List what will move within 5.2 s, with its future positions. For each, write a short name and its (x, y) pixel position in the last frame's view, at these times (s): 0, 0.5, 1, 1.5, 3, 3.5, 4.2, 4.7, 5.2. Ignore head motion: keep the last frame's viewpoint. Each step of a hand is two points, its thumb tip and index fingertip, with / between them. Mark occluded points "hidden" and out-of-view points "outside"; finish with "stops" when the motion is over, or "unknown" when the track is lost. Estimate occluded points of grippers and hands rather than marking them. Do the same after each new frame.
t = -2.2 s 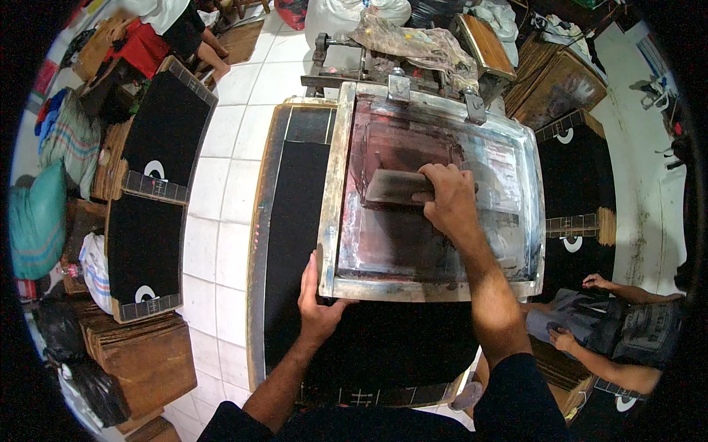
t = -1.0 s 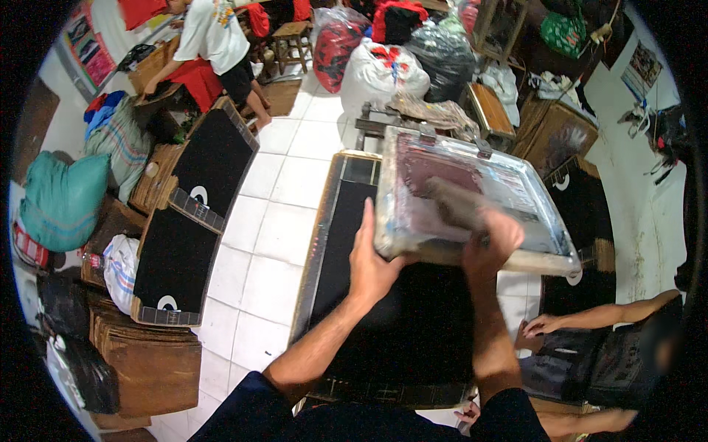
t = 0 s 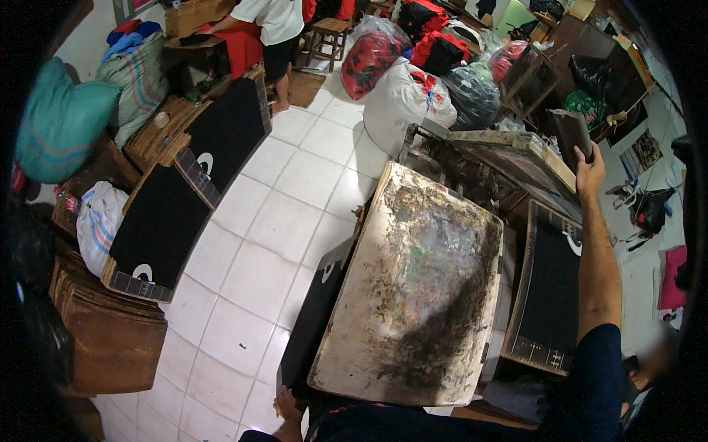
wooden squeegee: (573, 138) (572, 133) (562, 127) (557, 114) (561, 139) (576, 134) (519, 231) (464, 221) (454, 241)
hinged screen printing frame: (525, 168) (520, 167) (534, 175) (533, 173) (537, 185) (540, 172) (518, 235) (471, 250) (471, 250)
board with black eye-print fabric: (310, 320) (296, 289) (301, 278) (377, 288) (403, 303) stops
left hand: (292, 392)/(284, 388) (257, 368)/(256, 367) (291, 290)/(289, 283) (470, 409)/(476, 399) (315, 386)/(291, 377) (319, 373)/(296, 363) (436, 245)/(437, 238) (409, 307)/(388, 274) (404, 311)/(390, 276)
right hand: (578, 146)/(587, 139) (576, 143)/(586, 136) (570, 140)/(578, 131) (562, 130)/(571, 118) (565, 151)/(573, 142) (574, 138)/(583, 131) (522, 241)/(528, 231) (465, 227)/(469, 217) (454, 245)/(461, 233)

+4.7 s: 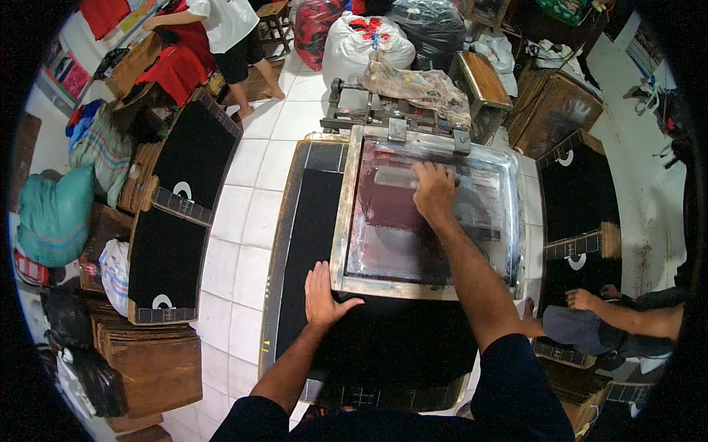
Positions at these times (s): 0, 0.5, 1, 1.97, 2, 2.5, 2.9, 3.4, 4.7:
wooden squeegee: (412, 177) (406, 206) (406, 179) (406, 205) (407, 200) (403, 191) (412, 241) (482, 40) outside
hinged screen printing frame: (431, 212) (431, 212) (431, 212) (432, 213) (431, 212) (434, 215) (435, 217) (488, 124) (485, 69)
left hand: (361, 296)/(324, 264) (359, 300)/(327, 265) (360, 302)/(328, 267) (360, 296)/(327, 259) (360, 296)/(327, 259) (358, 296)/(326, 259) (357, 295)/(324, 252) (270, 269)/(242, 245) (229, 358)/(227, 352)
right hand: (417, 184)/(416, 170) (408, 209)/(413, 193) (409, 193)/(412, 176) (414, 207)/(413, 188) (413, 204)/(413, 184) (408, 200)/(410, 186) (420, 253)/(417, 237) (512, 79)/(511, 42) (516, 0)/outside

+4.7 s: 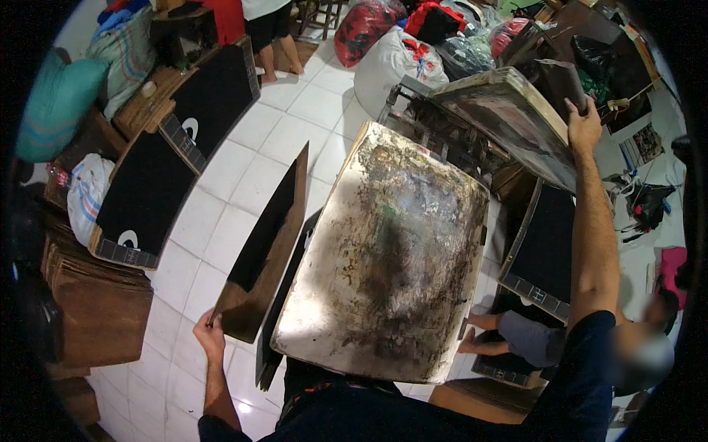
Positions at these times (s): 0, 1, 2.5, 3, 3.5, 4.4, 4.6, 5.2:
wooden squeegee: (565, 87) (543, 74) hidden (568, 94) (487, 207) (435, 198) (436, 200) (433, 216)
hinged screen printing frame: (514, 124) (514, 129) (524, 130) (526, 128) (492, 207) (450, 218) stops
board with black eye-print fabric: (265, 254) (358, 250) (377, 268) stops
left hand: (220, 314)/(218, 308) (436, 383)/(443, 362) (283, 344)/(256, 331) (282, 336)/(255, 320) (391, 198)/(405, 201) (377, 276)/(359, 236) stops
right hand: (568, 99)/(579, 94) (547, 91)/(556, 80) (570, 94)/(580, 88) (570, 93)/(578, 87) (490, 221)/(498, 208) (432, 203)/(442, 193) (434, 203)/(443, 192) (434, 224)/(438, 213)

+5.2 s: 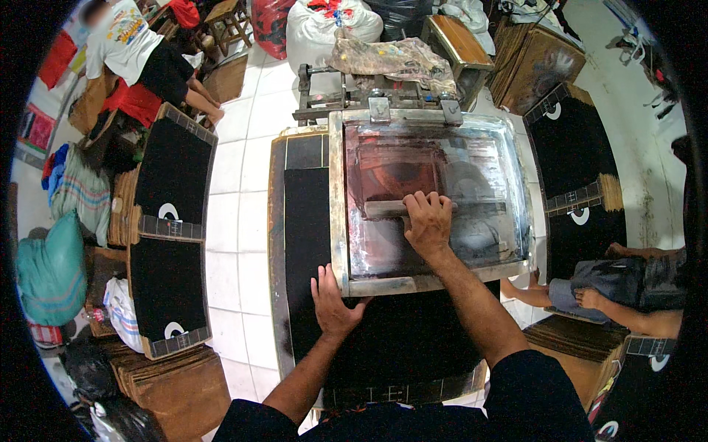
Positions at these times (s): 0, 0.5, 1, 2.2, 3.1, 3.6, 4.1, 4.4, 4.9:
wooden squeegee: (405, 208) (406, 184) (395, 137) outside outside outside outside outside outside
hinged screen printing frame: (431, 199) (436, 203) (430, 201) (490, 83) (476, 47) (465, 50) (444, 53) (455, 54) (472, 59)
board with black eye-print fabric: hidden hidden hidden hidden (298, 324) (225, 384) (348, 366) (337, 331) (353, 292)
left hand: (371, 295)/(328, 267) (367, 295)/(329, 266) (364, 297)/(327, 267) (268, 318)/(261, 315) (277, 390)/(279, 388) (182, 386)/(175, 385) (463, 416)/(474, 403) (369, 387)/(344, 374) (256, 371)/(268, 376)
right hand: (411, 214)/(408, 201) (409, 191)/(409, 176) (396, 148)/(397, 127) (524, 28)/outside outside outside outside outside outside

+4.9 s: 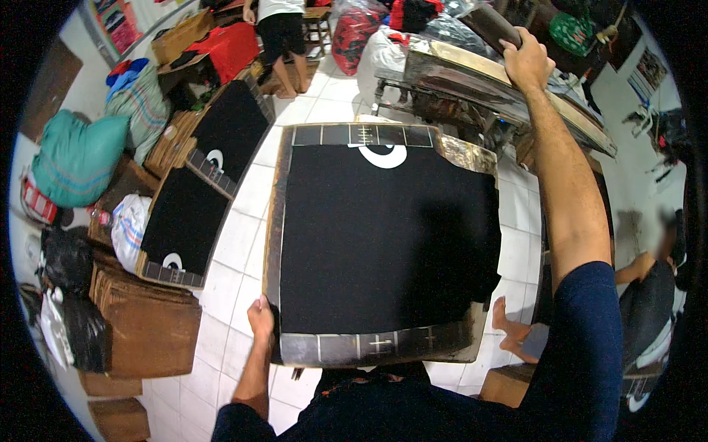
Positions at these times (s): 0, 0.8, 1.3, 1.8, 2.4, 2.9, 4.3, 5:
wooden squeegee: (494, 28) (513, 42) hidden hidden hidden hidden (452, 194) (425, 147)
hinged screen printing frame: (498, 91) (501, 86) (499, 76) (487, 77) (482, 59) (478, 46) (464, 179) (451, 196)
board with black eye-print fabric: (378, 243) (397, 260) (400, 252) (401, 252) (400, 251) (403, 245) (397, 241) (397, 241)
left hand: (261, 296)/(270, 307) (299, 316)/(280, 307) (304, 306)/(284, 298) (305, 306)/(286, 296) (306, 304)/(286, 292) (435, 172)/(423, 145) (367, 209)/(384, 215) (393, 258)/(361, 222)
right hand: (505, 41)/(513, 29) (509, 38)/(519, 29) (509, 13)/(518, 2) (507, 3)/outside outside outside (457, 201)/(459, 187) (424, 152)/(429, 141)

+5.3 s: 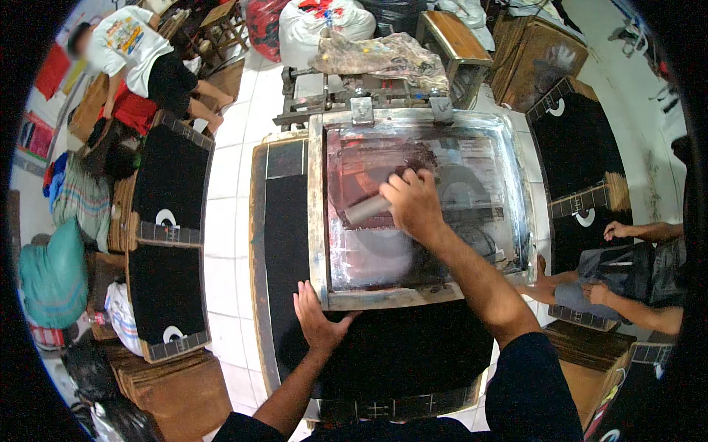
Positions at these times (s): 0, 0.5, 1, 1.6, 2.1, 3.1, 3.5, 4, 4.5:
wooden squeegee: (382, 203) (374, 157) (389, 189) (388, 211) (385, 202) (388, 214) (401, 265) outside outside
hinged screen printing frame: (420, 208) (420, 208) (420, 208) (420, 208) (420, 207) (416, 202) (429, 194) (478, 38) (474, 33)
left hand: (358, 311)/(308, 284) (352, 314)/(302, 286) (357, 312)/(310, 285) (360, 311)/(311, 283) (355, 311)/(308, 279) (355, 310)/(307, 276) (346, 311)/(277, 264) (306, 370)/(304, 370) (310, 400)/(305, 394)
right hand: (382, 204)/(380, 190) (377, 162)/(378, 148) (390, 194)/(395, 177) (396, 219)/(392, 201) (400, 207)/(393, 190) (403, 218)/(393, 200) (425, 276)/(422, 260) outside outside

